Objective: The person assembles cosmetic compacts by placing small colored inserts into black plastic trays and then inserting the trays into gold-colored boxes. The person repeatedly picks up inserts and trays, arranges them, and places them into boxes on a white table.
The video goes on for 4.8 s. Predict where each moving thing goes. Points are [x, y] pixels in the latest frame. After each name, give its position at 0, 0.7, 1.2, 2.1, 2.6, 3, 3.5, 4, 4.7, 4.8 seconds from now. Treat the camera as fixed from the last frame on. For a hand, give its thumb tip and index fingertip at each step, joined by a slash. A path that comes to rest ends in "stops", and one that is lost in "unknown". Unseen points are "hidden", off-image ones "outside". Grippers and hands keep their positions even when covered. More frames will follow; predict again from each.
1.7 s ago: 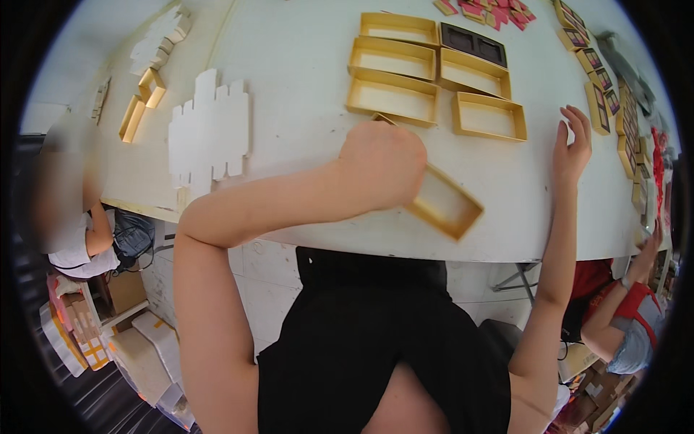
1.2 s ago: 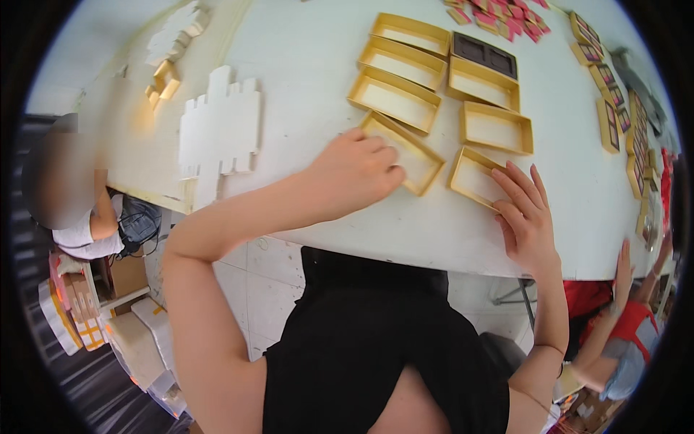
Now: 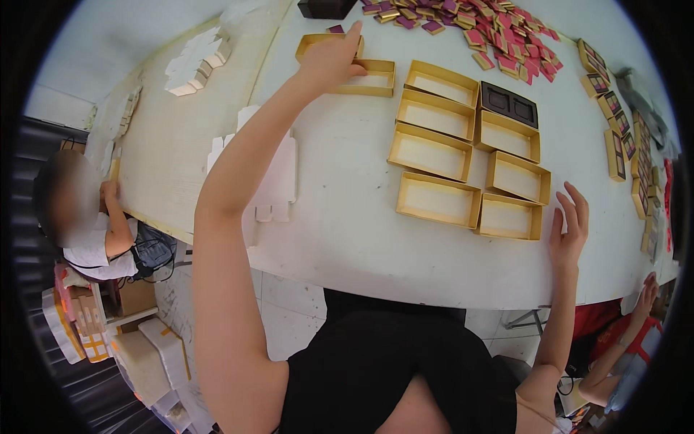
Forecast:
gold cardboard box: [360, 77] [368, 125] [360, 131] stops
stack of black plastic trays: [326, 7] [326, 7] [339, 1] [516, 85] [447, 93] [397, 21] [430, 44] stops
black plastic tray: hidden hidden hidden hidden [530, 163] [530, 163] [530, 163] [517, 127] [418, 95] [403, 91]
left hand: [362, 67]/[361, 46] [379, 149]/[387, 134] [338, 3]/outside [526, 95]/[486, 12] [442, 64]/[459, 62] outside [526, 120]/[537, 111] [517, 124]/[524, 87] [524, 82]/[511, 77] [525, 105]/[519, 109]
right hand: [564, 209]/[560, 193] [567, 222]/[566, 206] [551, 197]/[573, 158] [553, 90]/[549, 95] [599, 150]/[586, 142] [597, 136]/[589, 142] [573, 149]/[589, 139] [577, 146]/[593, 124] [557, 127]/[561, 95] [540, 114]/[545, 83]

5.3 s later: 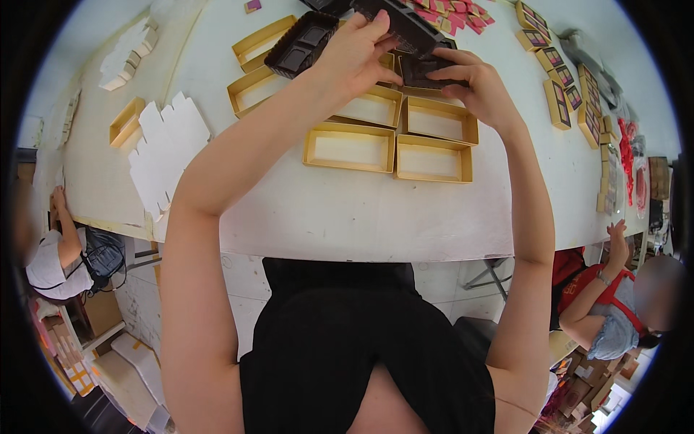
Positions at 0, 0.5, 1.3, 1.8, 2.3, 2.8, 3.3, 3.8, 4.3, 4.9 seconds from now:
gold cardboard box: [434, 81] [434, 81] [434, 71] [447, 88] [444, 85] [451, 86] stops
black plastic tray: [432, 72] [430, 72] [434, 63] [447, 83] [445, 79] [455, 82] stops
black plastic tray: hidden hidden hidden hidden hidden hidden [490, 86] [480, 84] [492, 85] [444, 111]
left hand: [386, 11]/[388, 15] [398, 14]/[406, 12] [411, 3]/[416, 7] [409, 78]/[423, 60] [406, 95]/[404, 63] [439, 44]/[438, 18] [411, 29]/[410, 14] [470, 91]/[464, 43] outside [418, 133]/[437, 88]
right hand: [449, 89]/[432, 76] [437, 81]/[417, 68] [451, 78]/[447, 37] [464, 104]/[452, 68] [460, 78]/[460, 69] [467, 66]/[482, 37] [487, 111]/[493, 62] [488, 100]/[492, 59] [497, 106]/[501, 79] [465, 118]/[457, 97]

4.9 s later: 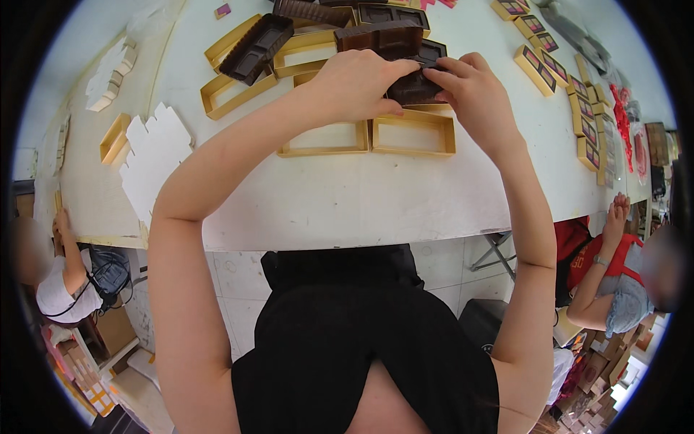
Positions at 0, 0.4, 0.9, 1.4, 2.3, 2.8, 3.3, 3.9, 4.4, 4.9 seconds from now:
black plastic tray: [418, 86] [434, 84] [423, 87] [427, 100] [424, 85] stops
black plastic tray: [378, 40] [378, 40] [378, 40] [378, 40] [374, 28] [443, 135] [415, 130] [416, 134] [416, 133] [416, 138]
left hand: [396, 112]/[410, 65] [395, 109]/[395, 60] [395, 112]/[394, 75] [394, 113]/[399, 81] [390, 74]/[376, 54] [385, 147]/[400, 98] [378, 155]/[395, 103] [376, 153]/[387, 108] [373, 150]/[390, 105] [375, 147]/[400, 111]
right hand: [443, 92]/[432, 71] [454, 97]/[452, 86] [459, 95]/[455, 75] [456, 96]/[449, 85] [463, 80]/[466, 57] [441, 159]/[432, 110] [403, 151]/[397, 110] [453, 135]/[449, 115] [446, 165]/[441, 123] [454, 152]/[442, 126]

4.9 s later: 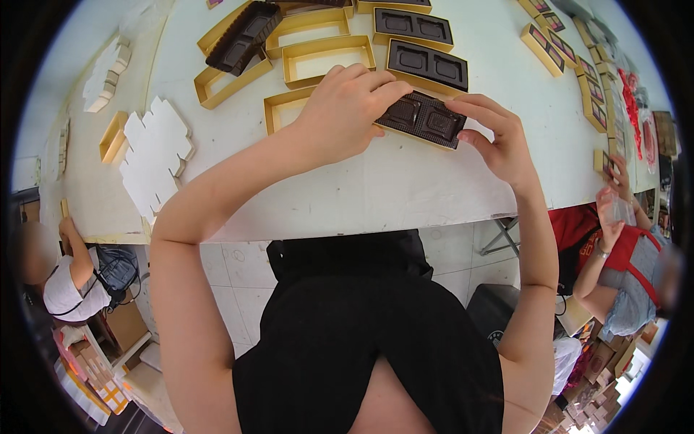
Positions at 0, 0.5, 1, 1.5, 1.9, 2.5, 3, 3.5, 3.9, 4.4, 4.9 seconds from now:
gold cardboard box: [298, 109] [298, 109] [298, 109] [298, 109] [298, 109] [317, 130] [316, 126] [321, 139] [344, 155] [337, 162] [337, 162]
gold cardboard box: [419, 119] [417, 121] [422, 125] [401, 113] stops
black plastic tray: [420, 117] [418, 118] [424, 122] [412, 105] stops
black plastic tray: hidden hidden hidden [344, 21] [323, 121] [315, 127] [314, 123] [320, 138] [344, 155] [337, 161] [337, 161]
black plastic tray: hidden hidden hidden hidden hidden hidden hidden hidden hidden outside [313, 64]
left hand: [378, 129]/[403, 90] [382, 140]/[395, 90] [383, 141]/[398, 92] [306, 2]/outside [288, 146]/[278, 89] [308, 165]/[292, 124] [302, 164]/[290, 139] [304, 170]/[292, 144] [221, 74]/[220, 56] [206, 9]/[217, 4] [311, 96]/[298, 53]
right hand: [461, 132]/[448, 105] [456, 129]/[447, 105] [420, 148]/[413, 104] [410, 131]/[404, 72] [355, 143]/[321, 91] [354, 107]/[350, 87] [379, 111]/[355, 102] [357, 162]/[342, 115] [351, 189]/[318, 130] [359, 32]/outside [336, 83]/[312, 46]

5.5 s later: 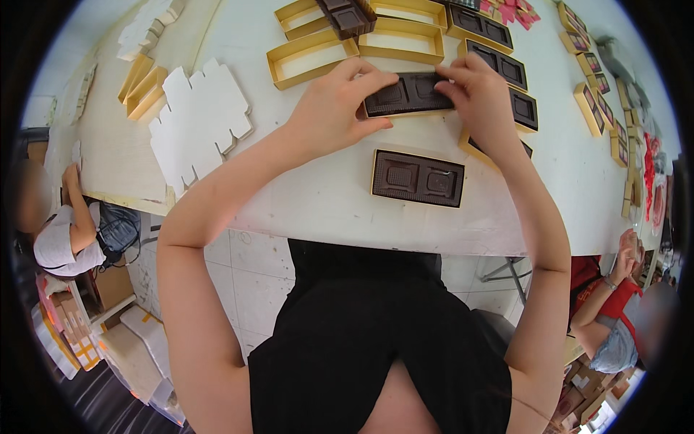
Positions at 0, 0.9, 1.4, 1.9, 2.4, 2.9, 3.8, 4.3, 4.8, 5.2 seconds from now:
gold cardboard box: [410, 97] [421, 119] stops
gold cardboard box: [401, 40] [403, 40] [401, 40] [406, 51] [421, 60] stops
black plastic tray: [410, 93] [421, 118] stops
black plastic tray: [346, 14] [434, 21] [401, 35] [406, 46] [423, 56] stops
black plastic tray: outside outside outside outside outside outside [411, 2] stops
left hand: [385, 125]/[392, 81] [378, 41]/[365, 2] [377, 60]/[370, 21] [381, 67]/[379, 29] [401, 66]/[401, 40] outside [386, 34]/[383, 1] [385, 34]/[382, 9] outside outside
right hand: [435, 86]/[438, 73] [437, 40]/outside [428, 33]/[427, 14] [439, 37]/[432, 26] outside outside outside [452, 13]/[432, 4] outside outside

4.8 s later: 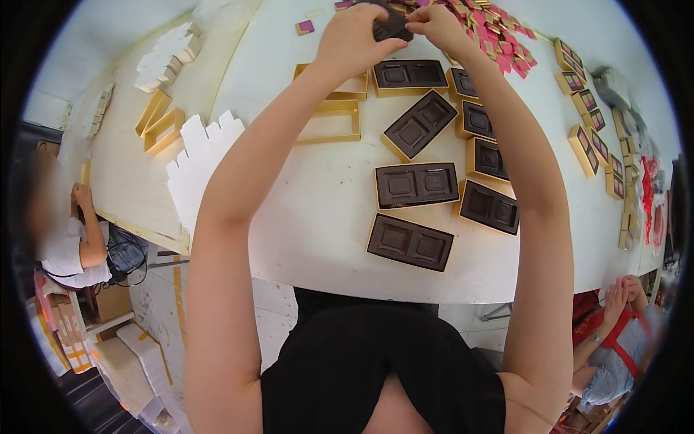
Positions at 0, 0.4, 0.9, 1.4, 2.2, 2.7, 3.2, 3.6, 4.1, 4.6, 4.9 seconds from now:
gold cardboard box: [323, 122] [323, 122] [323, 122] [323, 122] [323, 122] [323, 122] [323, 122] [328, 139] [337, 139] [338, 135] [332, 129]
gold cardboard box: [331, 82] [331, 82] [331, 82] [316, 88] [314, 86] [321, 82] [328, 81] stops
stack of black plastic trays: [382, 22] [346, 17] [323, 31] stops
black plastic tray: hidden [398, 6] [326, 41] [320, 71] [311, 81] [319, 77] [326, 76] stops
black plastic tray: hidden hidden hidden hidden hidden hidden hidden [351, 7] [348, 91] [342, 120] [331, 122]
left hand: [400, 50]/[387, 24] [377, 31]/outside [332, 57]/[334, 17] [313, 82]/[308, 54] [317, 98]/[305, 48] [310, 93]/[309, 63] [321, 95]/[315, 64] [319, 165]/[316, 118] [325, 140]/[288, 70] [313, 158]/[303, 98] [312, 157]/[307, 113]
right hand: [403, 26]/[404, 19] [421, 7]/[417, 9] [348, 40]/[337, 24] [334, 81]/[323, 62] [326, 65]/[318, 52] [361, 58]/[373, 55] [376, 18]/[381, 16] [365, 9]/[369, 9] [371, 37]/[360, 49] [359, 133]/[359, 97] [346, 125]/[343, 97]

